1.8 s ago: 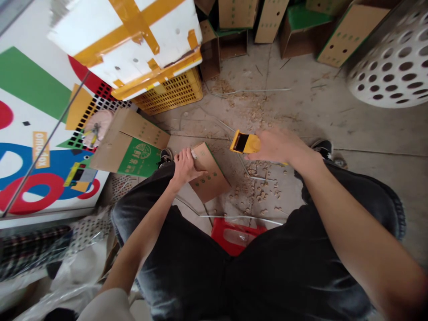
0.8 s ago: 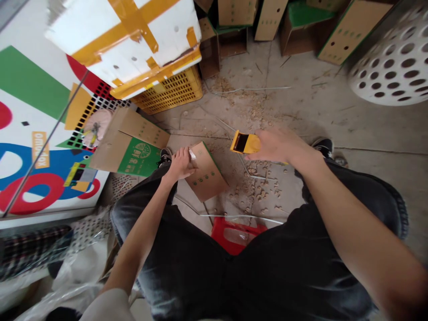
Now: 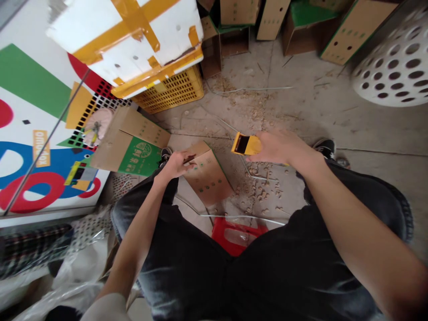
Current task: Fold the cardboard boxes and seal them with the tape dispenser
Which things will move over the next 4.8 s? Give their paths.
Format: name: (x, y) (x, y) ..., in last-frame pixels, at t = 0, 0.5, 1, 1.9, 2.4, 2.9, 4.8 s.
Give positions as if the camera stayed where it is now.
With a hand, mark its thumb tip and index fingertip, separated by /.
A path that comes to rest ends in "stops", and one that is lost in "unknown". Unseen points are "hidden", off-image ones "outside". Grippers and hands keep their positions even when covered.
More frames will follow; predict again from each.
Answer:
left hand: (196, 165)/(197, 156) (198, 174)/(195, 164) (200, 174)/(195, 167) (193, 166)/(193, 162) (193, 165)/(193, 161) (198, 173)/(192, 166) unknown

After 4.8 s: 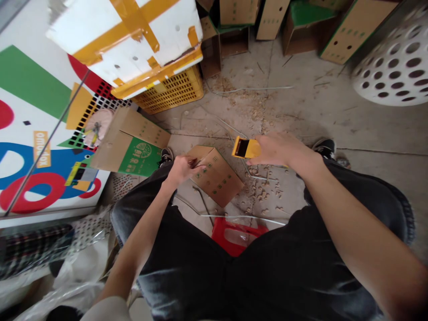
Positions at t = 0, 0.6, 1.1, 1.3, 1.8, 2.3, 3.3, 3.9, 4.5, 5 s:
small brown cardboard box with green trim: hidden (210, 178) (218, 186) (215, 192) (210, 193) stops

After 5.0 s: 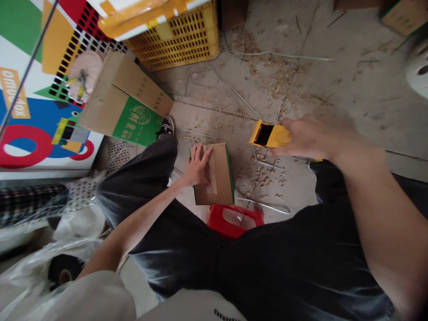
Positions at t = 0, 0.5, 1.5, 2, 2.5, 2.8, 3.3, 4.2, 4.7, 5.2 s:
small brown cardboard box with green trim: (213, 174) (213, 174) (213, 174) (213, 174) (213, 173) (213, 174) (214, 174) (215, 179) (216, 185) (217, 186)
left hand: (208, 186)/(211, 149) (210, 184)/(209, 145) (209, 182)/(209, 145) (209, 178)/(208, 143) (207, 181)/(209, 145) (209, 179)/(210, 145) (209, 175)/(209, 146) (214, 173)/(212, 150) (217, 174)/(217, 159) (219, 169)/(221, 161)

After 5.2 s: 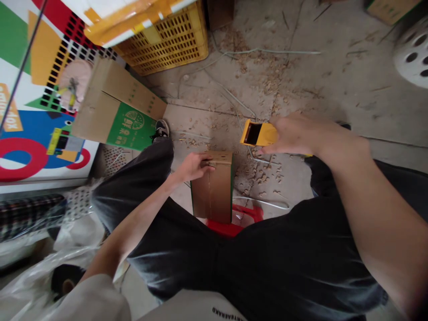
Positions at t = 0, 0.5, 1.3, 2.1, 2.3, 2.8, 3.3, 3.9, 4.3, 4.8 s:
small brown cardboard box with green trim: (212, 185) (217, 184) (217, 184) (222, 182) (223, 181) (219, 181) (219, 181) (218, 179) (220, 179) (235, 183)
left hand: (213, 168)/(215, 160) (218, 171)/(221, 160) (213, 168)/(219, 159) (226, 173)/(223, 162) (227, 174)/(225, 164) (216, 155)/(218, 160) (219, 157)/(219, 151) (219, 152)/(220, 152) (221, 155)/(222, 155) (235, 155)/(232, 149)

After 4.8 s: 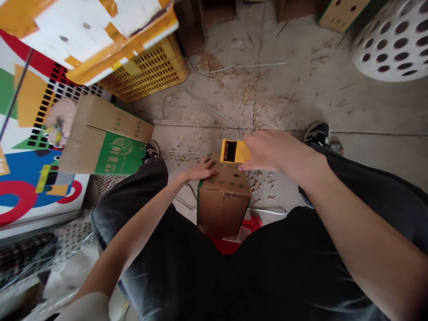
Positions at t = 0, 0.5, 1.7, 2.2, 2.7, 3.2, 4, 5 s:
left hand: (218, 169)/(217, 163) (220, 166)/(214, 158) (218, 161)/(222, 163) (220, 164)/(226, 163) (221, 166)/(223, 169) (223, 162)/(224, 166) (220, 166)/(223, 169) (219, 173)/(221, 177)

